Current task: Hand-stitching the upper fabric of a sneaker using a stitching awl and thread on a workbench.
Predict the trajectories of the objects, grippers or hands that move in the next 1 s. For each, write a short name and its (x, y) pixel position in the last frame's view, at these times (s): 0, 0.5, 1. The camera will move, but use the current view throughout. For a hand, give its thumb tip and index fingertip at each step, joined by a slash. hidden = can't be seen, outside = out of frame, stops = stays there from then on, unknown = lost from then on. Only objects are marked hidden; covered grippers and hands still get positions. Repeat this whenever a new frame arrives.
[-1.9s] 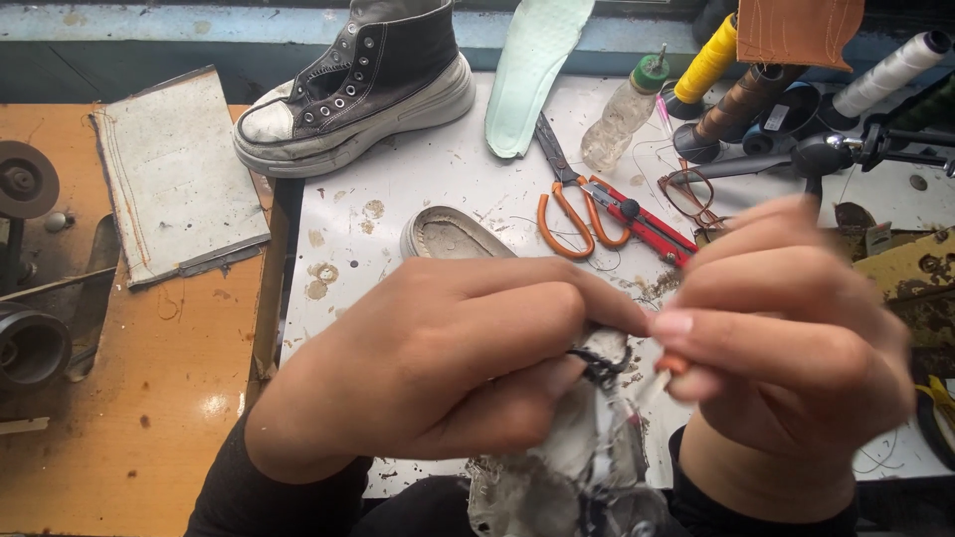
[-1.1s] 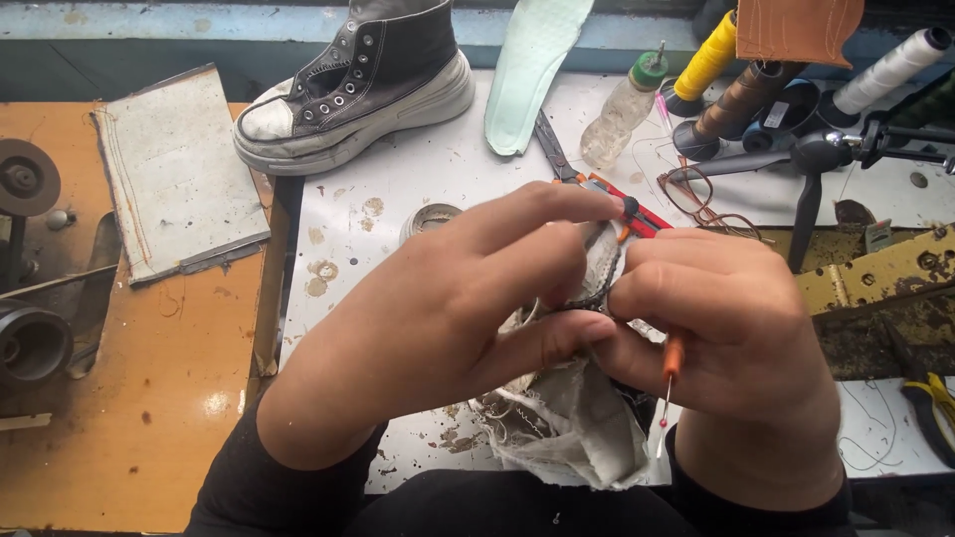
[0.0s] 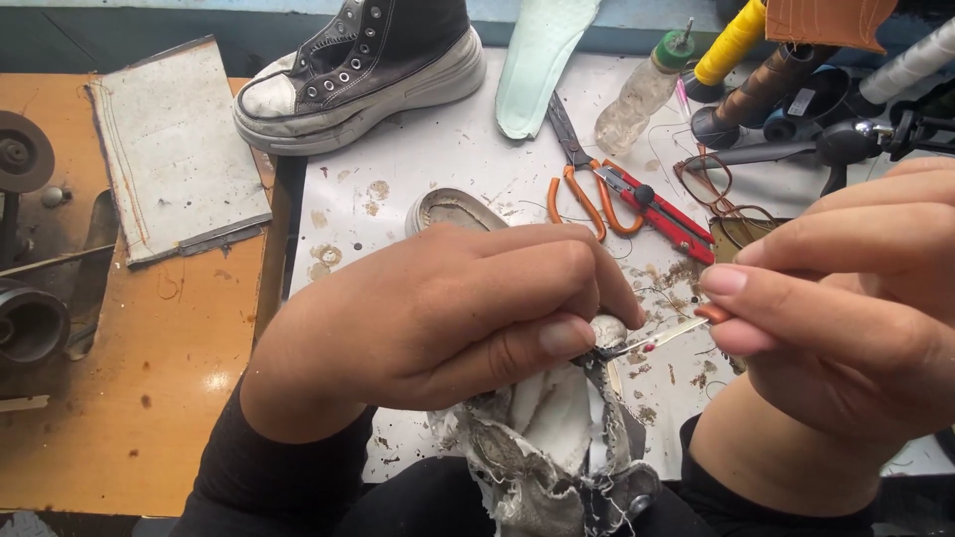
black canvas sneaker upper: (560, 436) (556, 432) (540, 430)
orange-handled stitching awl: (707, 315) (688, 327) (636, 317)
left hand: (580, 332)/(601, 330) (587, 327)/(598, 329) (574, 295)/(597, 318)
right hand: (722, 333)/(723, 283) (701, 334)/(706, 307) (642, 347)/(644, 291)

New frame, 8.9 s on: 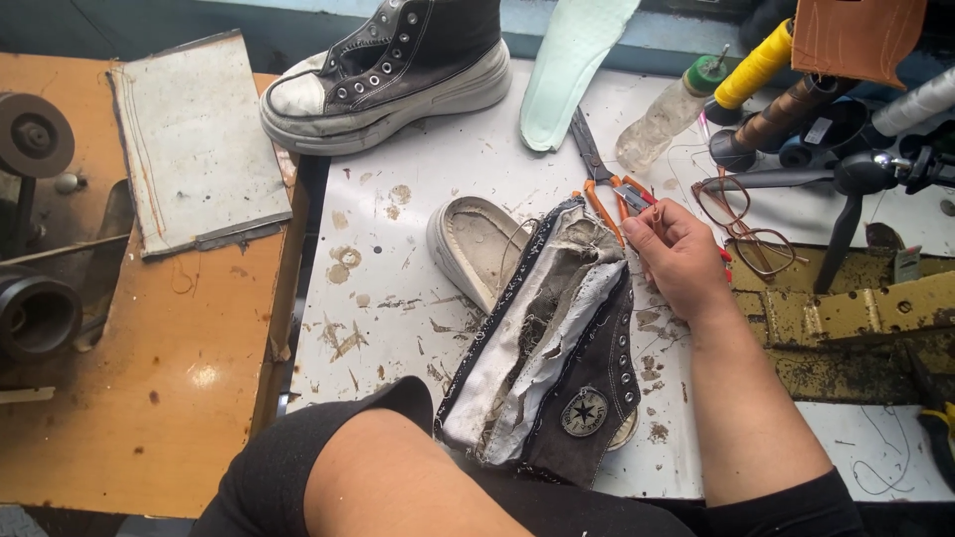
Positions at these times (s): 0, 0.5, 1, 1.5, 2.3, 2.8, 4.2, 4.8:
black canvas sneaker upper: (545, 351) (545, 351) (545, 351) (563, 352) (547, 375) (558, 382) (548, 356) (538, 367)
orange-handled stitching awl: (651, 216) (641, 213) (652, 214) (648, 214) (644, 299) (653, 334) (646, 388) (627, 392)
right hand: (628, 220)/(631, 237) (622, 219)/(625, 236) (628, 225)/(637, 241) (625, 221)/(639, 239) (589, 306)/(597, 276) (608, 343)/(608, 319) (618, 352)/(605, 341) (579, 375)/(563, 334)

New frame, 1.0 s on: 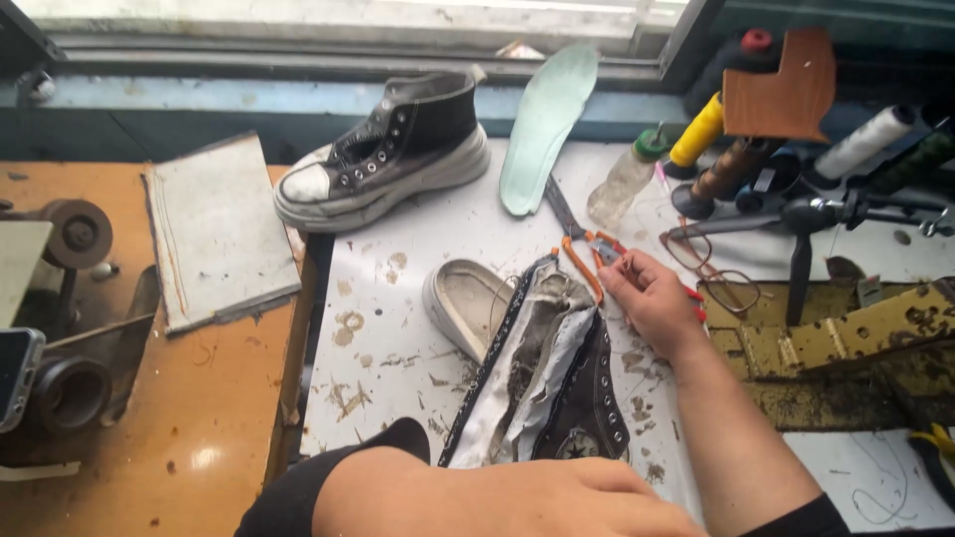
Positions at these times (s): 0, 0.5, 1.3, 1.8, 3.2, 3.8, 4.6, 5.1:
black canvas sneaker upper: (540, 373) (545, 396) (537, 420) (547, 426) (535, 400) (527, 411) (561, 439) (563, 440)
orange-handled stitching awl: (622, 264) (619, 264) (618, 343) (626, 374) (619, 424) (603, 429) (639, 367) (642, 375)
left hand: outside (547, 331)/(524, 308) (529, 344)/(545, 292) (541, 345)/(533, 348) (556, 364)/(534, 340) (516, 327)/(515, 349) (548, 365)/(532, 381) (552, 369)/(535, 382)
right hand: (602, 275)/(612, 289) (599, 271)/(614, 287) (569, 352)/(574, 324) (586, 385)/(585, 363) (591, 392)/(581, 383) (558, 416)/(541, 378) (620, 383)/(611, 364) (619, 387)/(609, 371)

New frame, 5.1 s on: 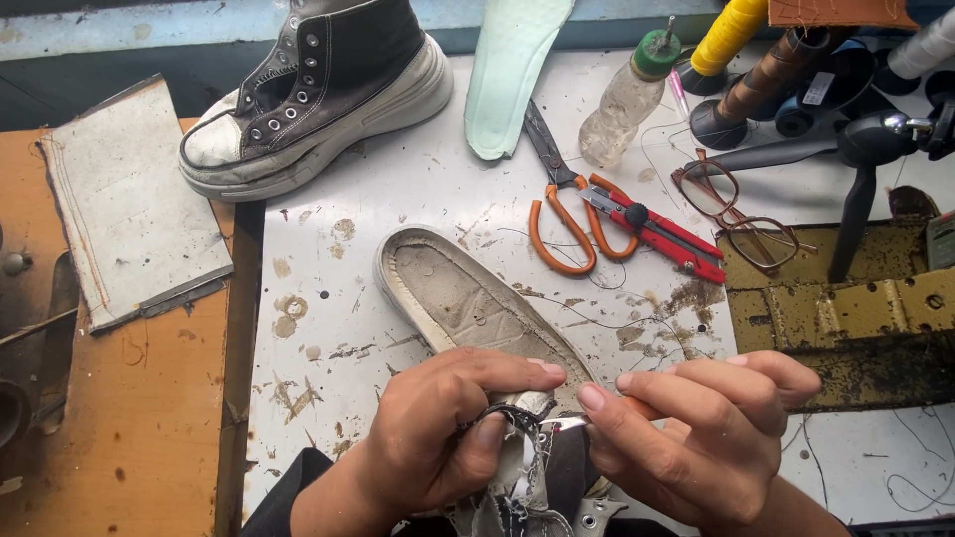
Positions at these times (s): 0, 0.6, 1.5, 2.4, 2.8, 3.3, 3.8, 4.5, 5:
black canvas sneaker upper: (534, 470) (529, 466) (549, 456) (535, 466) (535, 468) (538, 472) (536, 479) (538, 458) (548, 471)
orange-handled stitching awl: (633, 407) (574, 393) (605, 411) (573, 409) (581, 402) (584, 404) (561, 423) (603, 399) (616, 426)
left hand: (499, 421)/(482, 426) (508, 401)/(497, 401) (537, 405)/(518, 403) (494, 400)/(492, 412) (496, 406)/(486, 420) (498, 405)/(492, 417) (510, 418)/(498, 430) (511, 381)/(500, 387) (527, 400)/(504, 415)
right hand: (600, 424)/(589, 400) (573, 395)/(572, 370) (552, 410)/(593, 419) (591, 406)/(571, 377) (590, 415)/(580, 378) (591, 416)/(582, 379) (578, 425)/(568, 390) (560, 430)/(574, 418) (557, 431)/(597, 437)

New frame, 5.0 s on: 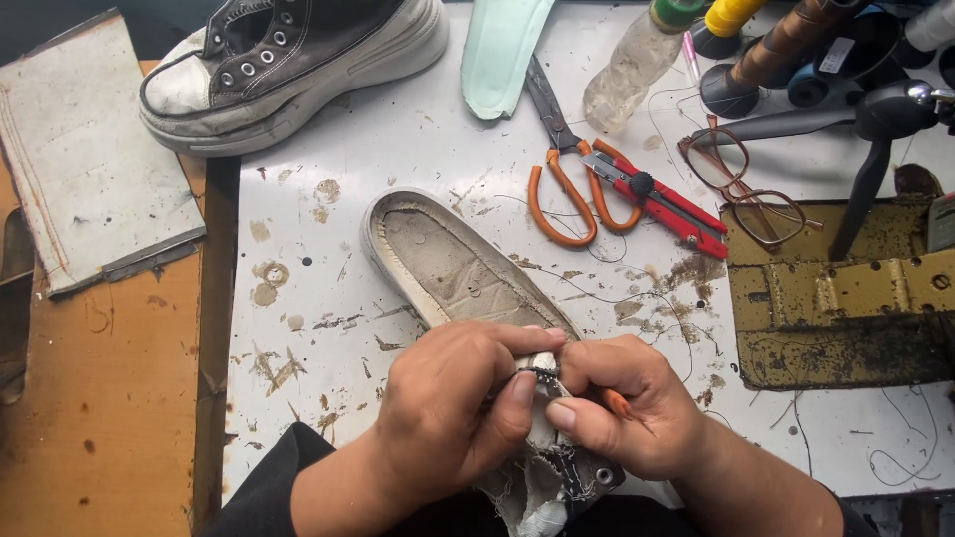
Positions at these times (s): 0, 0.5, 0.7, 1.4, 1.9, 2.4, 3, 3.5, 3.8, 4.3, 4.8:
black canvas sneaker upper: (548, 450) (542, 460) (542, 448) (550, 439) (545, 444) (546, 447) (555, 436) (506, 412) (488, 406) (483, 398) (483, 384)
orange-handled stitching awl: (618, 404) (620, 416) (622, 403) (645, 451) (607, 456) (607, 444) (653, 452) (609, 314) (642, 216) (652, 203) (653, 199)
left hand: (530, 377)/(504, 393) (534, 406)/(494, 398) (495, 413)/(504, 394) (525, 382)/(535, 383) (545, 395)/(547, 379) (542, 381)/(547, 384) (519, 373)/(521, 379) (427, 306)/(447, 315) (444, 270)/(417, 271) (453, 254)/(429, 259) (443, 241)/(429, 252)
right hand: (556, 408)/(596, 415) (562, 417)/(594, 419) (563, 406)/(595, 405) (579, 391)/(575, 374) (575, 395)/(559, 365) (580, 380)/(585, 363) (612, 384)/(615, 378) (578, 276)/(583, 296) (588, 212)/(586, 209) (592, 197)/(586, 216) (590, 201)/(582, 208)

